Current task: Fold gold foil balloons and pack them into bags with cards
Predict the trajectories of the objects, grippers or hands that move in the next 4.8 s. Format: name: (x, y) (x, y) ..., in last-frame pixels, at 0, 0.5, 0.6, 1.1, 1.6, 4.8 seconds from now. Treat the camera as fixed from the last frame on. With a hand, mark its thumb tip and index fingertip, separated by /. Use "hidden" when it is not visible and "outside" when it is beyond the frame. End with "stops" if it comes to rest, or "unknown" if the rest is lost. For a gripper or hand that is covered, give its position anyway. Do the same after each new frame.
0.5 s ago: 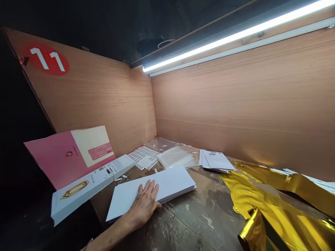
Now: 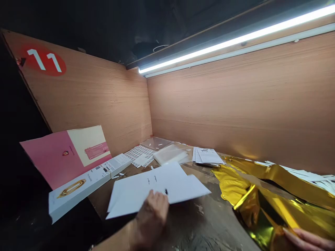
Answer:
white folding package card: (160, 194) (243, 245) (243, 237) outside outside hidden
left hand: (163, 208)/(168, 205) (210, 240)/(209, 222) (192, 210)/(175, 185) (212, 216)/(208, 192) outside/(255, 250) (164, 144)/(162, 142)

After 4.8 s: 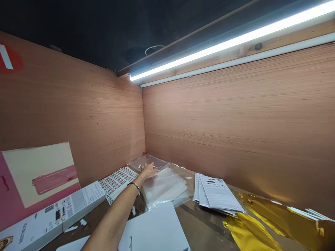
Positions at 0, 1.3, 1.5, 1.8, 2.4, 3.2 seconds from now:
clear plastic bag: (149, 166) outside outside outside outside hidden
left hand: (156, 169)/(155, 166) outside unknown

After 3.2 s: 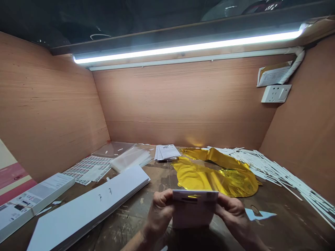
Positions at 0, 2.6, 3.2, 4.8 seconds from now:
white folding package card: (194, 208) (185, 196) (184, 189) (176, 181)
clear plastic bag: (194, 209) (187, 202) (184, 191) (176, 184)
left hand: (183, 204)/(188, 200) (185, 217)/(191, 204) (187, 199)/(189, 200) unknown

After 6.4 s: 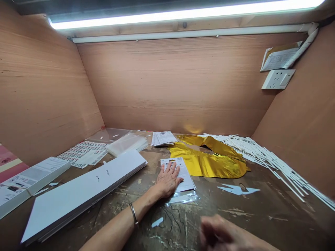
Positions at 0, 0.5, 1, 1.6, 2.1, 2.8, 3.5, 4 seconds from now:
white folding package card: (178, 174) (176, 174) (177, 175) (176, 175) (176, 175) (168, 142) (163, 134) (163, 135)
clear plastic bag: (180, 181) (177, 180) (178, 181) (177, 180) (176, 176) (168, 142) (163, 134) (163, 135)
left hand: (183, 178)/(179, 168) (182, 178)/(179, 167) (180, 176)/(179, 165) (176, 209)/(180, 192) (172, 189)/(175, 195) (162, 150)/(158, 145) (160, 135)/(155, 137) (184, 141)/(184, 137)
right hand: (212, 248)/(207, 247) (195, 192)/(193, 196) outside (211, 196)/(199, 191) (193, 183)/(196, 190) (178, 150)/(180, 148) (169, 138)/(170, 140) (228, 158)/(226, 155)

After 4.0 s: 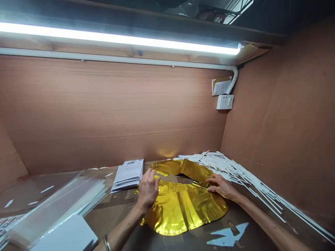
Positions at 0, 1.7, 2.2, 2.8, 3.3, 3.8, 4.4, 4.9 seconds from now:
gold foil balloon: (183, 202) (173, 222) (181, 243) outside outside outside outside outside
left hand: (157, 178)/(157, 172) (117, 206)/(126, 205) unknown

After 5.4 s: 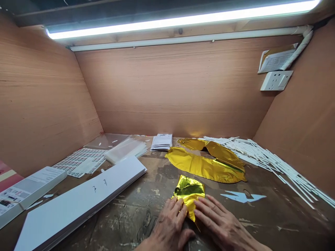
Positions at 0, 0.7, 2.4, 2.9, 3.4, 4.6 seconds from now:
gold foil balloon: (190, 197) (194, 194) (182, 216) hidden hidden hidden
white folding package card: (88, 198) (88, 198) (88, 198) (89, 196) (161, 203) (205, 194)
left hand: (193, 234)/(190, 207) (180, 208)/(188, 209) (175, 204)/(177, 200) (90, 211)/(93, 207) (151, 216)/(157, 203) (200, 205)/(196, 181)
right hand: (206, 231)/(193, 211) (209, 213)/(200, 210) (199, 207)/(202, 216) unknown

